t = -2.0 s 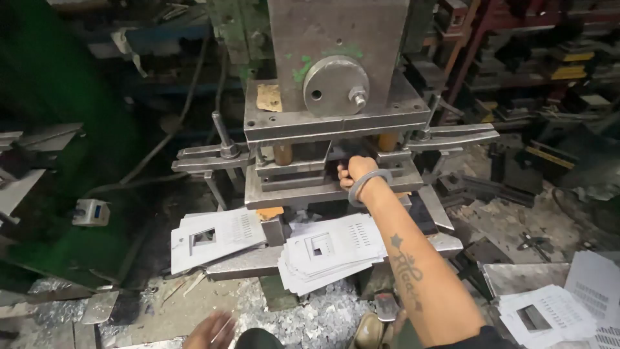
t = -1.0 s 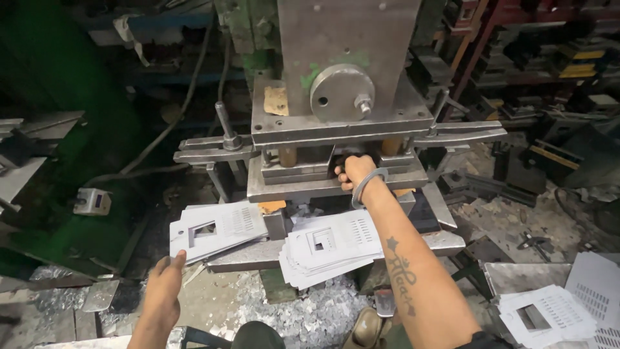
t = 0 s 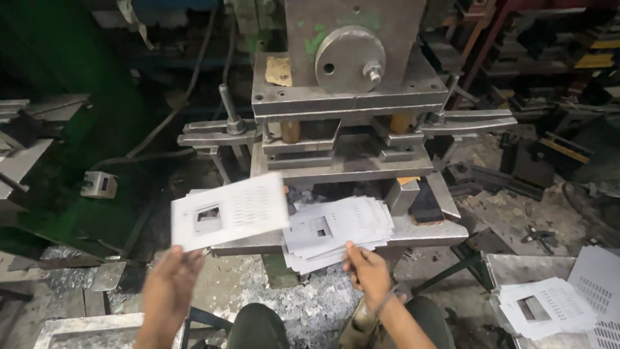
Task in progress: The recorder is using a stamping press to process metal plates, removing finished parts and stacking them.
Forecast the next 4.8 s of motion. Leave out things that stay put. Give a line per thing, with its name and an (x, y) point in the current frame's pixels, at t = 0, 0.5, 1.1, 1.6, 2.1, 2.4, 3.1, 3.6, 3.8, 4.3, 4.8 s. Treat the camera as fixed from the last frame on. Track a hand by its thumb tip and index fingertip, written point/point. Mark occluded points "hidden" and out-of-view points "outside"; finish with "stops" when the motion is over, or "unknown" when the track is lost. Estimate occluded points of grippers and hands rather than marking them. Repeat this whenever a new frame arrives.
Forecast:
slotted metal plate with window: (230, 212) (351, 157) (347, 133) (349, 136) (348, 140) (342, 165) hidden hidden hidden hidden hidden
slotted metal plate with window: (222, 217) (222, 217) (222, 217) (222, 217) (215, 202) (197, 229) (339, 170) (347, 137) stops
left hand: (175, 249)/(187, 245) (299, 180)/(309, 175) (214, 269)/(223, 266) (182, 236)/(185, 239) (172, 220)/(177, 221) (150, 265)/(163, 262) (291, 192)/(299, 192) (248, 254)/(257, 249) (201, 281)/(210, 276) (175, 240)/(180, 245) (162, 259)/(169, 265)
right hand: (350, 246)/(345, 259) (357, 164)/(350, 166) (349, 147)/(344, 146) (347, 147)/(344, 150) (354, 149)/(350, 144) (365, 179)/(358, 186) (352, 200)/(344, 193) (356, 148)/(349, 147) stops

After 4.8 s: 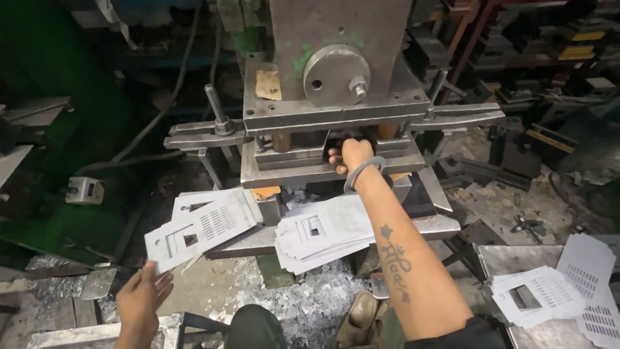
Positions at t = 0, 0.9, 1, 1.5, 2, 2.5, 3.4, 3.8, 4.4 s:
slotted metal plate with window: (339, 137) (329, 221) (329, 221) (329, 221) (329, 221) (329, 221) hidden hidden hidden
slotted metal plate with window: (201, 231) (266, 205) (311, 188) (340, 131) (341, 132) (341, 133) (338, 197) (329, 220) (329, 220)
slotted metal plate with window: hidden hidden (210, 224) (210, 224) (210, 224) (209, 219) (181, 237) (300, 180) (344, 132)
left hand: (153, 262)/(161, 268) (202, 233)/(218, 229) (247, 209)/(260, 208) (266, 228)/(277, 228) (161, 281)/(181, 281) (174, 242)/(166, 240) (143, 283)/(153, 278) (238, 209)/(250, 205) (269, 216)/(281, 211)
right hand: (349, 146)/(342, 143) (347, 246)/(339, 251) (343, 233)/(334, 228) (341, 140)/(336, 144) (343, 145)/(337, 144) (345, 146)/(339, 144) (365, 216)/(358, 219) (341, 232)/(334, 227) (346, 144)/(341, 145)

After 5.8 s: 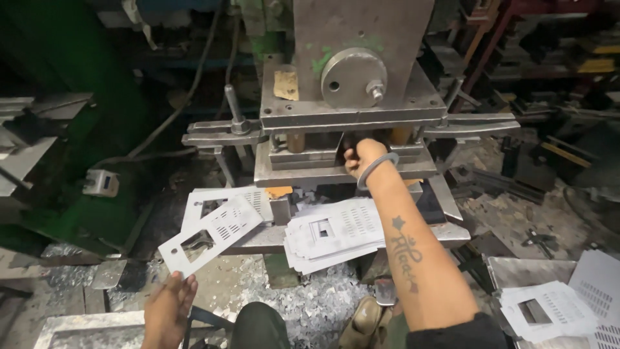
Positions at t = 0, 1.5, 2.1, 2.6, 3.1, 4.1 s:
slotted metal plate with window: (353, 139) (337, 223) (337, 223) (337, 223) (337, 223) hidden
slotted metal plate with window: (211, 236) (346, 184) (352, 133) (352, 135) (353, 139) (338, 222)
slotted metal plate with window: (225, 201) (225, 201) (225, 201) (225, 201) (228, 205) (289, 197)
left hand: (175, 276)/(181, 275) (280, 206)/(289, 207) (259, 240)/(270, 238) (178, 241)/(175, 241) (200, 222)/(180, 221) (231, 230)/(243, 227)
right hand: (357, 147)/(353, 143) (360, 237)/(359, 226) (351, 148)/(345, 150) (353, 149)/(348, 146) (357, 149)/(353, 146) (358, 246)/(349, 254)

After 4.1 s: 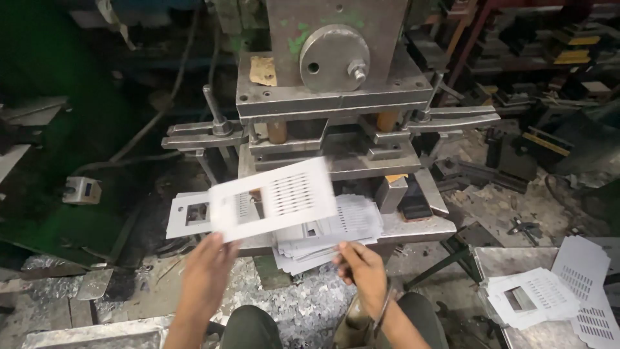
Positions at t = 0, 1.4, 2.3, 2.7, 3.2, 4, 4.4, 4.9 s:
slotted metal plate with window: (273, 200) (337, 136) (329, 164) (329, 221) stops
slotted metal plate with window: (205, 212) (205, 212) (197, 238) (237, 215) (344, 153) (338, 138) stops
slotted metal plate with window: hidden hidden (213, 210) (213, 210) (213, 210) (213, 210) (216, 212) (208, 234)
left hand: (216, 235)/(229, 232) (167, 248)/(159, 249) (152, 274)/(158, 271) (185, 257)/(194, 254) (285, 192)/(296, 189) (177, 255)/(177, 255) (191, 229)/(182, 230) (173, 263)/(177, 262)
right hand: (346, 245)/(338, 254) (341, 149)/(334, 148) (352, 171)/(347, 177) (355, 246)/(351, 257) (342, 156)/(335, 161) (343, 152)/(337, 149) (343, 152)/(337, 150) (347, 146)/(340, 145)

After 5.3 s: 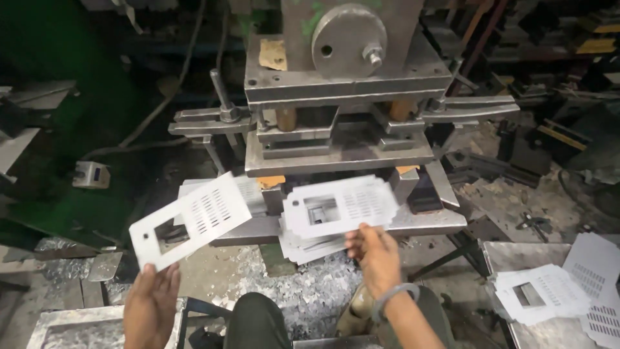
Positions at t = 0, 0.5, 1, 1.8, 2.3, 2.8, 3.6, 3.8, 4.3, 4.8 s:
slotted metal plate with window: (340, 206) (331, 216) (331, 216) (331, 216) (331, 216) hidden hidden hidden hidden hidden
slotted metal plate with window: (191, 221) (351, 153) (345, 127) (345, 127) (346, 131) (344, 188) (332, 215) stops
slotted metal plate with window: (218, 196) (218, 196) (218, 196) (219, 202) (212, 216) (191, 241) (353, 140) (349, 122) (350, 124) (348, 127)
left hand: (144, 269)/(157, 261) (295, 174)/(309, 172) (220, 271)/(228, 267) (187, 217)/(183, 218) (167, 247)/(170, 248) (157, 287)/(167, 281) (291, 179)/(302, 176) (259, 232)/(269, 229) (175, 259)/(178, 258) (194, 212)/(185, 212)
right hand: (365, 225)/(358, 231) (353, 177)/(343, 176) (350, 138)/(343, 138) (348, 139)/(341, 141) (349, 140)/(342, 139) (368, 208)/(362, 208) (344, 141)/(335, 146) (350, 133)/(343, 137) (352, 140)/(345, 139) (351, 139)/(344, 140)

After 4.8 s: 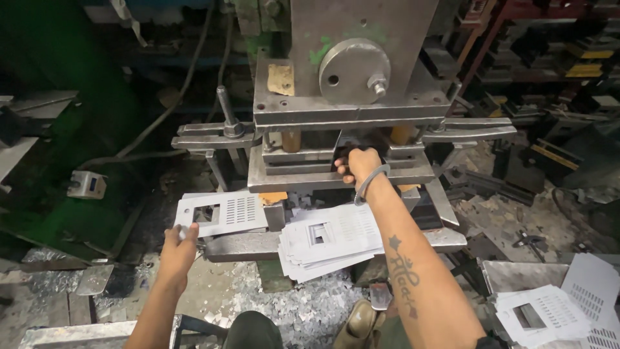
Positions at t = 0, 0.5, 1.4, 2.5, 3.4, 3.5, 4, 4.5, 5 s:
slotted metal plate with window: (350, 143) (349, 143) (333, 228) (333, 228) (333, 228) (333, 228) (333, 228) hidden hidden
slotted metal plate with window: (221, 213) (212, 230) (342, 183) (348, 141) (346, 143) (346, 144) (340, 165) (337, 232) (337, 232)
slotted metal plate with window: hidden (221, 209) (221, 209) (221, 209) (219, 209) (217, 208) (204, 236) (309, 200) (351, 138)
left hand: (194, 225)/(183, 225) (177, 262)/(180, 258) (291, 204)/(297, 199) (168, 250)/(172, 249) (191, 224)/(174, 230) (184, 223)/(161, 225) (160, 272)/(169, 266) (244, 226)/(257, 224) (279, 233)/(290, 230)
right hand: (353, 155)/(346, 156) (353, 148)/(346, 145) (353, 224)/(345, 215) (354, 155)/(347, 151) (350, 157)/(343, 158) (351, 157)/(344, 157) (357, 179)/(352, 188) (348, 253)/(341, 255) (349, 149)/(342, 155)

